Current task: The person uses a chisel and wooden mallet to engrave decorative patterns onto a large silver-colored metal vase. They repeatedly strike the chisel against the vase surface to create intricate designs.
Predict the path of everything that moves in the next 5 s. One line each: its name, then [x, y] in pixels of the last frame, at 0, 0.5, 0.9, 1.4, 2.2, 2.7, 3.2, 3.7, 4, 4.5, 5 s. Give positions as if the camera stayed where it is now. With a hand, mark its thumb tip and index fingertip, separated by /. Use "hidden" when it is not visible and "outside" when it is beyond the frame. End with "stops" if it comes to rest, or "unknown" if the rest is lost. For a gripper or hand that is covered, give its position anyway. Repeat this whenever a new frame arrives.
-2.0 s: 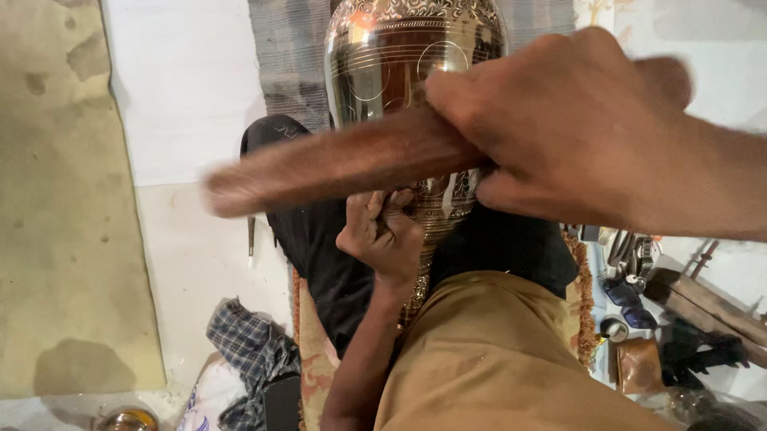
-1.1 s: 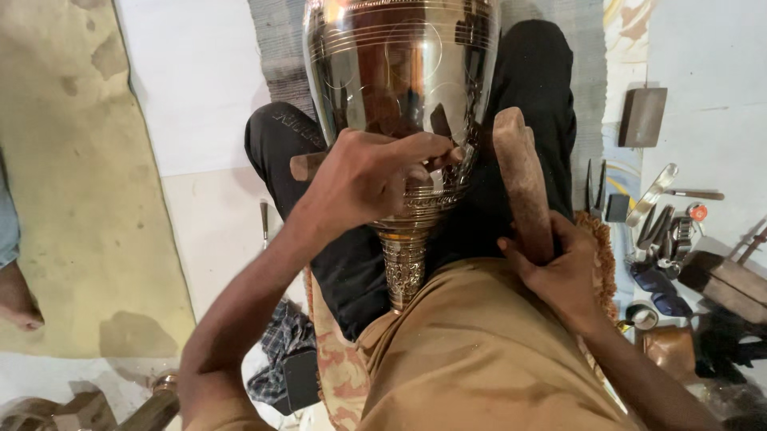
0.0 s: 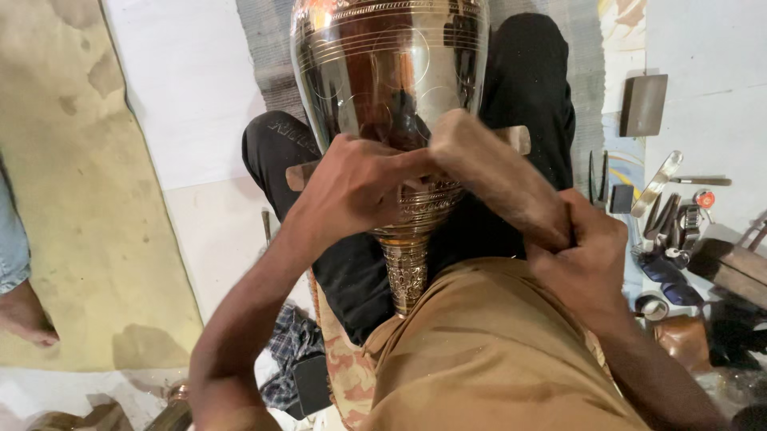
wooden mallet stick: [515, 189] [475, 159] [485, 143] [446, 145] [494, 209] [508, 182] [495, 205] [506, 157] [474, 151] [423, 142] [467, 149]
small metal engraving chisel: [415, 181] [384, 173] [369, 214] [396, 209] [436, 201] [455, 167] [430, 184] [422, 166] [376, 206] [366, 209] [373, 214]
left hand: [398, 173]/[449, 154] [371, 177]/[370, 156] [373, 181]/[377, 169] [380, 179]/[399, 169] [386, 194]/[447, 189] [412, 177]/[467, 154] [403, 179]/[436, 171] [391, 187]/[427, 152] [377, 176]/[391, 150] [366, 190]/[365, 179] [390, 177]/[393, 181]
right hand: [533, 243]/[543, 219] [498, 204]/[508, 170] [521, 161]/[517, 123] [530, 184]/[527, 144] [503, 232]/[522, 222] [489, 231]/[503, 220] [502, 231]/[515, 219] [519, 209]/[530, 185] [549, 195]/[551, 163] [493, 176]/[483, 119] [495, 179]/[487, 125]

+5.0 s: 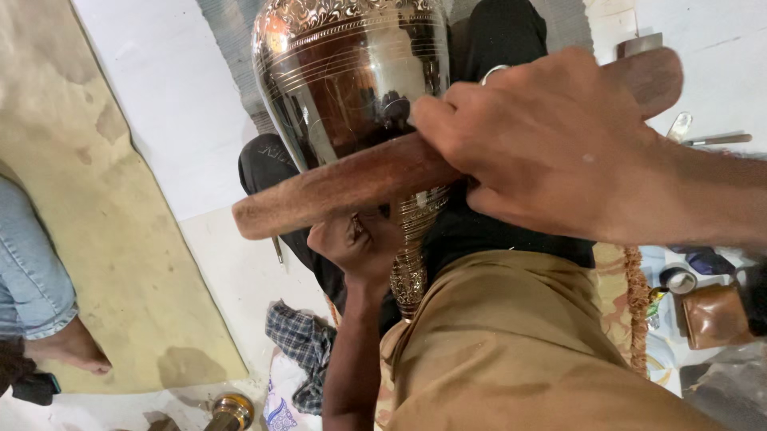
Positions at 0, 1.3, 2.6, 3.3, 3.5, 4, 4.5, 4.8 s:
wooden mallet stick: [437, 153] [507, 185] [474, 145] [351, 167] [359, 163] [459, 166] [495, 175] [497, 180]
small metal engraving chisel: [357, 227] [433, 171] [360, 227] [364, 225] [365, 224] hidden hidden hidden
left hand: [370, 188]/[373, 191] [403, 183]/[438, 152] [378, 177]/[370, 170] [359, 187]/[357, 191] [381, 187]/[374, 187] [384, 197]/[398, 190] [397, 214]/[416, 177] [397, 162]/[401, 144]
right hand: [473, 180]/[453, 127] [502, 241]/[513, 224] [530, 176]/[527, 130] [451, 172]/[422, 120] [488, 179]/[466, 134] [536, 192]/[527, 148] [530, 221]/[535, 188] [515, 234]/[531, 217]

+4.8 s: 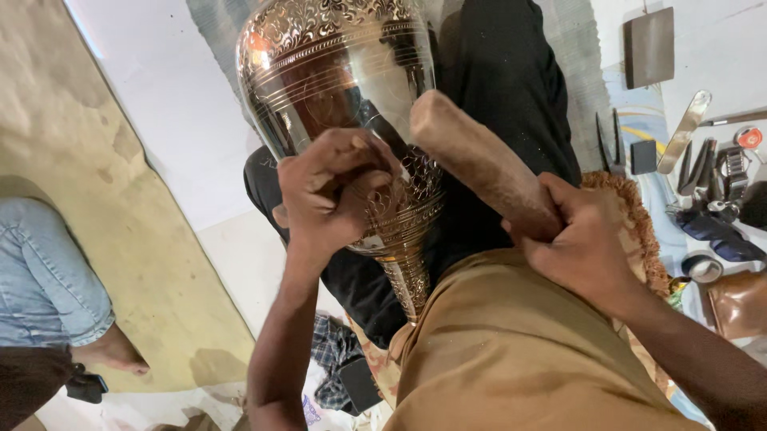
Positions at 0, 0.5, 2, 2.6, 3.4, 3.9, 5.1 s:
wooden mallet stick: [494, 171] [497, 168] [421, 139] [441, 144] [414, 147] [503, 164] [400, 115]
small metal engraving chisel: hidden [417, 171] [346, 213] hidden hidden [420, 156] [349, 215]
left hand: [378, 163]/[379, 146] [372, 182]/[420, 154] [336, 194]/[323, 183] [348, 194]/[357, 206] [367, 197]/[384, 173] [381, 166]/[426, 136] [349, 175]/[349, 152]
right hand: [515, 227]/[530, 209] [494, 231]/[516, 216] [477, 171]/[463, 113] [449, 180]/[432, 131] [512, 171]/[509, 128] [493, 223]/[503, 200] [515, 153]/[514, 100]

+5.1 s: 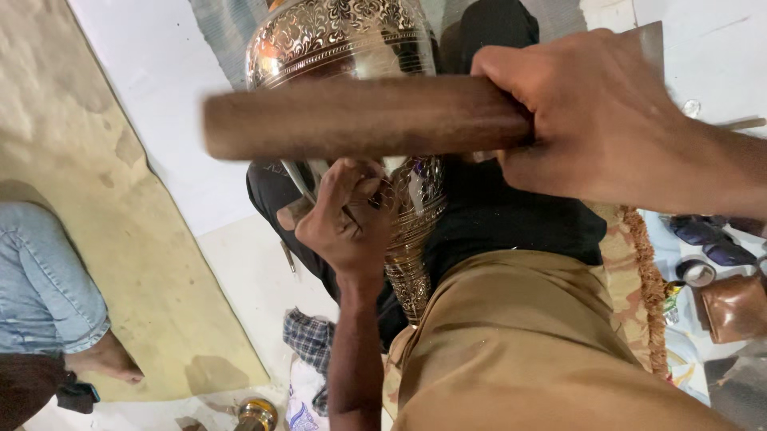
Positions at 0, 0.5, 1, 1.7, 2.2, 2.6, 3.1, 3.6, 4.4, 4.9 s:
wooden mallet stick: [407, 116] [432, 129] [375, 116] [492, 154] [439, 126] [420, 136] [585, 126] [539, 130] [580, 182] [620, 204]
small metal engraving chisel: [356, 213] [346, 226] [350, 213] [368, 164] [354, 202] [344, 229] [289, 179] [369, 144] [428, 193] [436, 195]
left hand: [356, 174]/[357, 151] [339, 193]/[345, 185] [341, 175]/[346, 151] [339, 173]/[365, 150] [351, 182]/[360, 168] [341, 200]/[333, 172] [314, 181]/[285, 164] [337, 161]/[356, 128] [402, 170]/[432, 178] [407, 173]/[437, 184]
right hand: [517, 153]/[517, 102] [451, 156]/[429, 99] [486, 159]/[485, 109] [507, 208]/[521, 183] [489, 155]/[483, 112] [455, 161]/[441, 103] [535, 185]/[545, 166] [506, 220]/[522, 200] [523, 206]/[544, 205] [545, 198]/[570, 199]

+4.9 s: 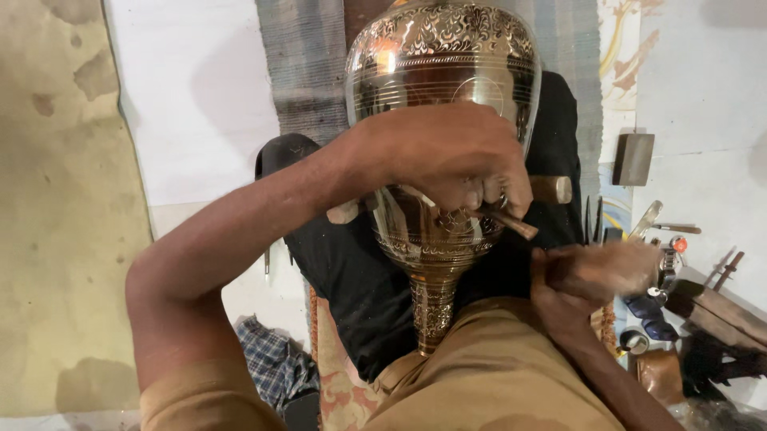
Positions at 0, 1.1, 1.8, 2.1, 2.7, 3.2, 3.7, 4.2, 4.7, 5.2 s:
wooden mallet stick: [599, 269] [561, 87] [540, 126] [666, 122] [567, 222] [632, 259] [554, 152] [493, 125] [499, 107] [529, 163]
small metal engraving chisel: [508, 221] [439, 167] [468, 168] [485, 174] [501, 210] [491, 215] [464, 176] [409, 182] [442, 172] [453, 187]
left hand: [481, 196]/[515, 212] [422, 169]/[435, 148] [428, 182]/[467, 149] [446, 191]/[484, 159] [465, 189]/[510, 198] [439, 198]/[499, 207] [421, 192]/[460, 157] [396, 175]/[411, 171] [435, 170]/[442, 152] [425, 184]/[471, 159]
right hand: [538, 253]/[559, 258] [604, 199]/[613, 167] [530, 229]/[541, 199] [569, 213]/[586, 205] [550, 255]/[567, 251] [563, 267]/[580, 261] [598, 228]/[602, 193] [575, 158]/[559, 109] [522, 197]/[535, 178] [585, 222]/[585, 186]

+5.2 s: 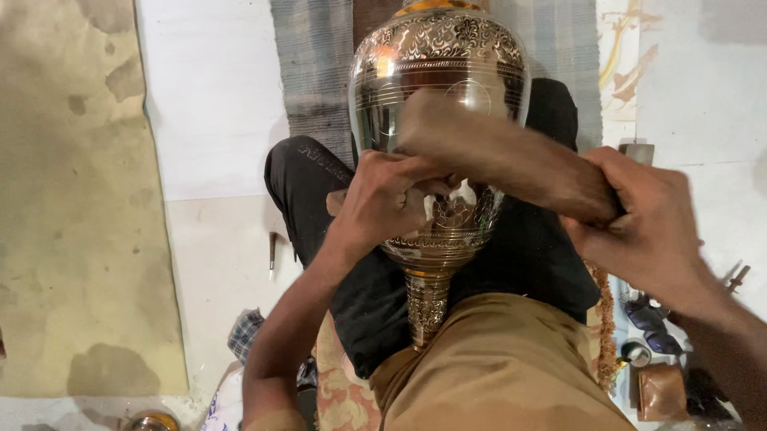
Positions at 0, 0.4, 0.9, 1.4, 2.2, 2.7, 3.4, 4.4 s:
wooden mallet stick: [521, 162] [589, 188] [561, 228] [504, 108] [434, 122] [478, 154] [555, 205] [465, 137]
small metal engraving chisel: [446, 182] [480, 190] [474, 202] [426, 176] [413, 173] [430, 187] [468, 202] [383, 211]
left hand: [420, 179]/[463, 155] [429, 187]/[479, 180] [424, 206]/[478, 188] [407, 172]/[423, 157] [411, 174]/[412, 160] [413, 182]/[440, 168] [450, 214]/[475, 188] [388, 194]/[392, 185]
right hand: [576, 220]/[576, 184] [544, 221]/[572, 224] [557, 248]/[578, 237] [547, 201]/[548, 168] [512, 170]/[505, 134] [551, 206]/[552, 175] [564, 244]/[581, 227] [497, 163]/[493, 115]

